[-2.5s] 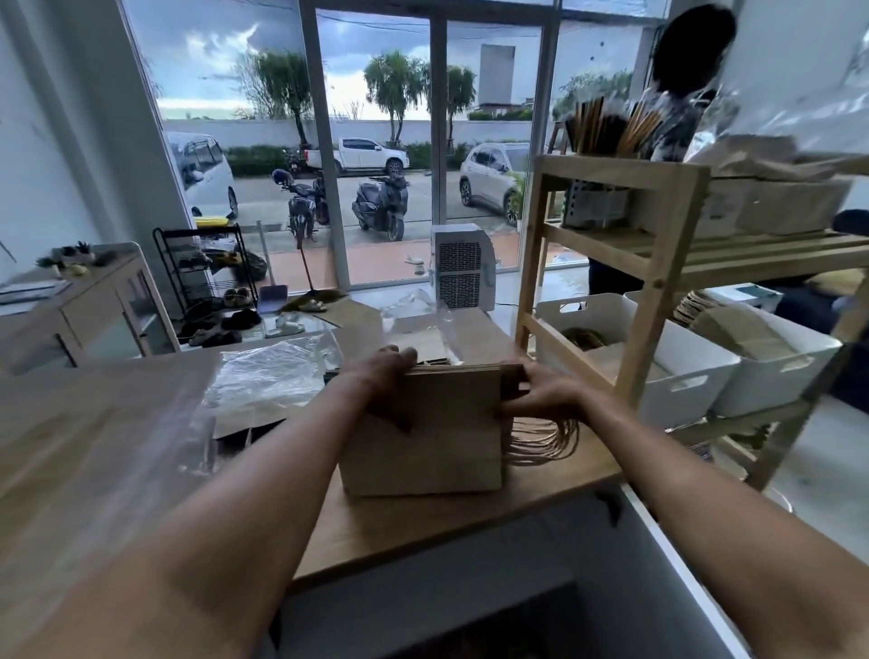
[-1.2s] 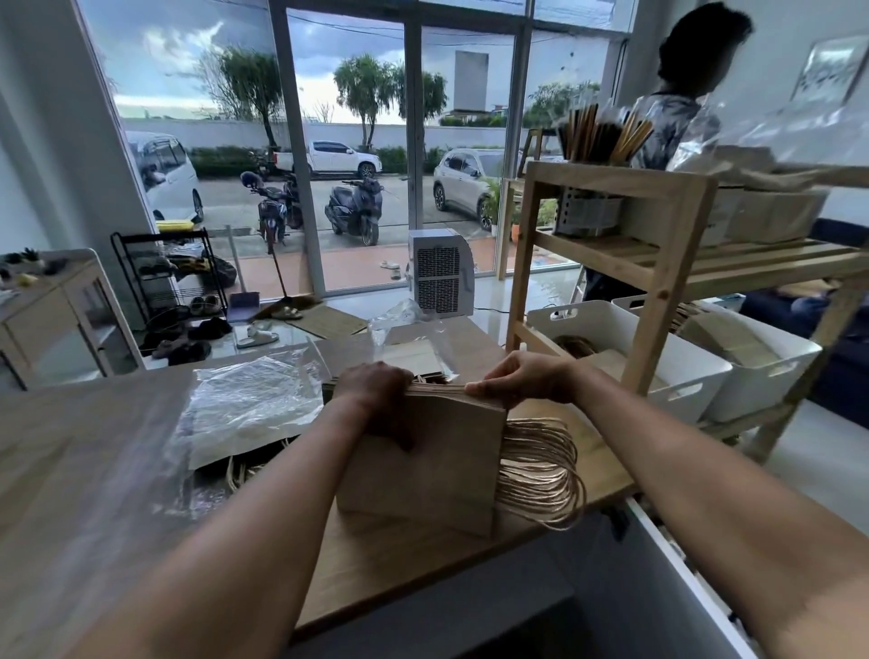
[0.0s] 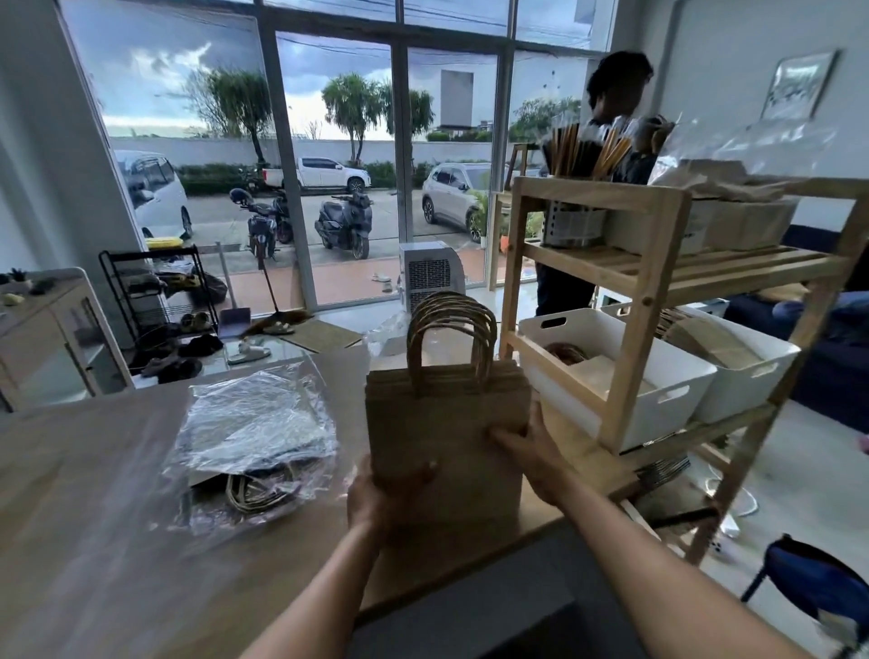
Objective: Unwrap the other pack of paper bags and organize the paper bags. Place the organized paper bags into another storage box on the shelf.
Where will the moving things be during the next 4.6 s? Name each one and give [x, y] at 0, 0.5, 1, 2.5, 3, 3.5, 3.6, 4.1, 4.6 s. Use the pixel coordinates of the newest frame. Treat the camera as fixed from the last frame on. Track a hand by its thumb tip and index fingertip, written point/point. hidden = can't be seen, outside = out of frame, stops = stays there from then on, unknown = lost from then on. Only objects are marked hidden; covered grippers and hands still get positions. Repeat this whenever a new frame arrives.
stack of brown paper bags: [445, 442] [481, 433] [749, 488] hidden [583, 368] [588, 367] [591, 356] stops
left hand: [434, 459]/[394, 450] [460, 445]/[433, 435] [751, 472]/[671, 448] unknown
right hand: [484, 427]/[505, 394] [525, 431]/[554, 401] [824, 499]/outside unknown

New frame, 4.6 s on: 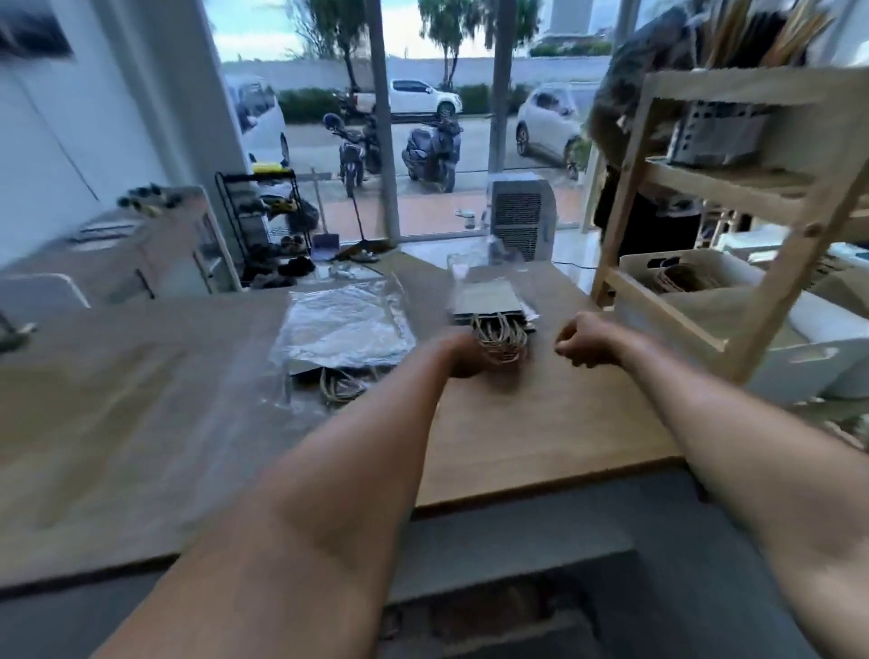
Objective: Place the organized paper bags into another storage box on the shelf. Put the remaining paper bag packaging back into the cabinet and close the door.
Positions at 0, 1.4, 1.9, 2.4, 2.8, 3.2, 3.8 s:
large plastic pack of paper bags: [346, 337] [341, 388] [402, 458] outside outside [444, 650] [412, 581]
left hand: [479, 356]/[470, 350] [269, 361]/[264, 371] [325, 413]/[307, 417] outside outside [385, 626]/[380, 630] [381, 556]/[373, 560]
right hand: [561, 350]/[561, 360] [375, 367]/[392, 347] [460, 450]/[493, 445] outside outside [514, 625]/[516, 620] [441, 534]/[464, 519]

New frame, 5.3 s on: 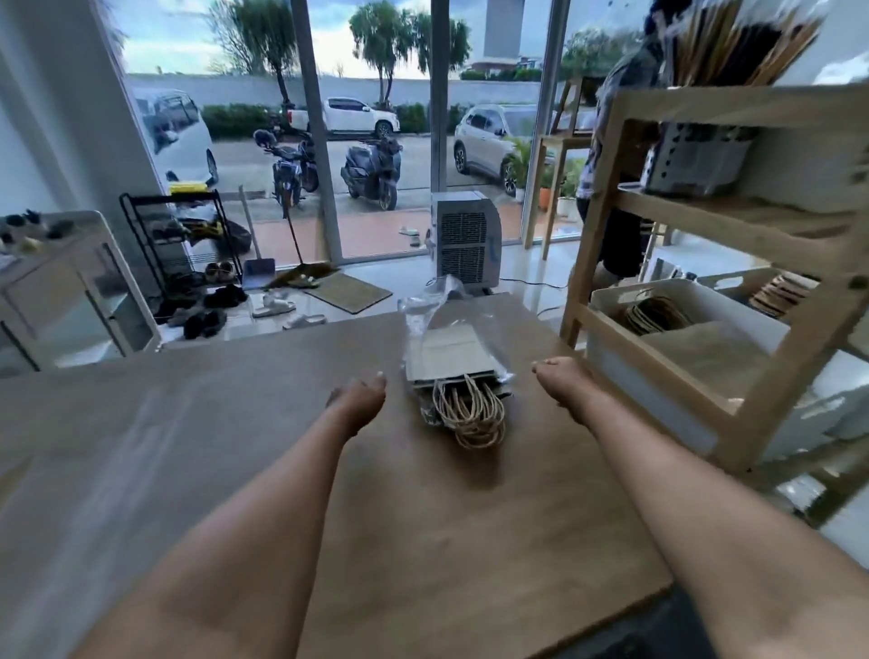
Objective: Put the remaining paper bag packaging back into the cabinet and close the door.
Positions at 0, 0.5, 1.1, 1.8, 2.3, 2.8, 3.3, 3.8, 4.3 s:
small plastic pack of paper bags: [452, 364] [452, 363] [563, 429] outside outside [584, 655] [561, 607] outside outside
left hand: [382, 372]/[366, 388] [408, 338]/[408, 353] [513, 389]/[505, 400] outside outside [534, 648]/[543, 644] [521, 593]/[513, 593] [537, 653]/[527, 634] [486, 618]/[448, 565]
right hand: [535, 369]/[538, 381] [496, 343]/[489, 354] [621, 425]/[621, 447] outside outside [628, 624]/[617, 635] [605, 580]/[598, 578] [645, 639]/[660, 627] outside

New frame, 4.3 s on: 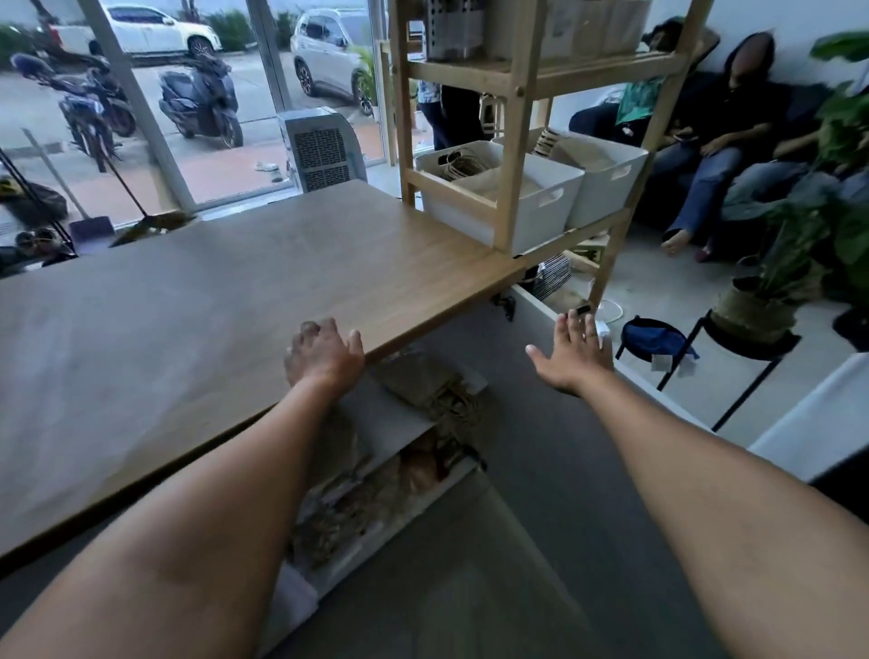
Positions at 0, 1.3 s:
white cabinet door: [577, 442] [538, 483]
right hand: [530, 344]/[565, 313] [538, 359]/[543, 365]

